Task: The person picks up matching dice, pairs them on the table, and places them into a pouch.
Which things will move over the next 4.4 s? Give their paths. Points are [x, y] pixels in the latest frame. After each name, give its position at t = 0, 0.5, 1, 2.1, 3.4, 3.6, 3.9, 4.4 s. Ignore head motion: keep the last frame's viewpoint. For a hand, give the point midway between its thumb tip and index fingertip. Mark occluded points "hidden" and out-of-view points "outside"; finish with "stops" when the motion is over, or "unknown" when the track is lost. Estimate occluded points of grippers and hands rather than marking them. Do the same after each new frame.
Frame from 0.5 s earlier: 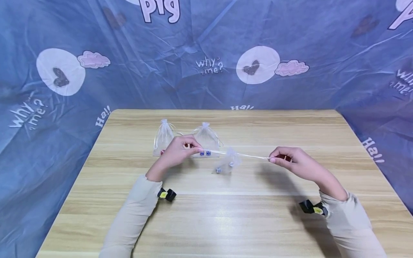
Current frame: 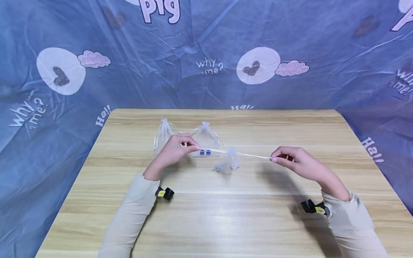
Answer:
left hand: [204, 149] [204, 148] [205, 149] [206, 153] [229, 164] [230, 164] [232, 165] [233, 162]
right hand: [278, 162] [278, 164] [271, 160] [241, 163] [239, 161] stops

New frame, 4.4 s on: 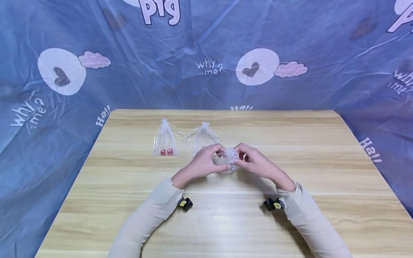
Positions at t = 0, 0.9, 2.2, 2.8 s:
sheer drawstring pouch with white dice: [229, 160] [235, 154] [246, 143] [246, 142]
left hand: [232, 162] [236, 153] [245, 136] [242, 137]
right hand: [236, 161] [247, 156] [257, 140] [257, 137]

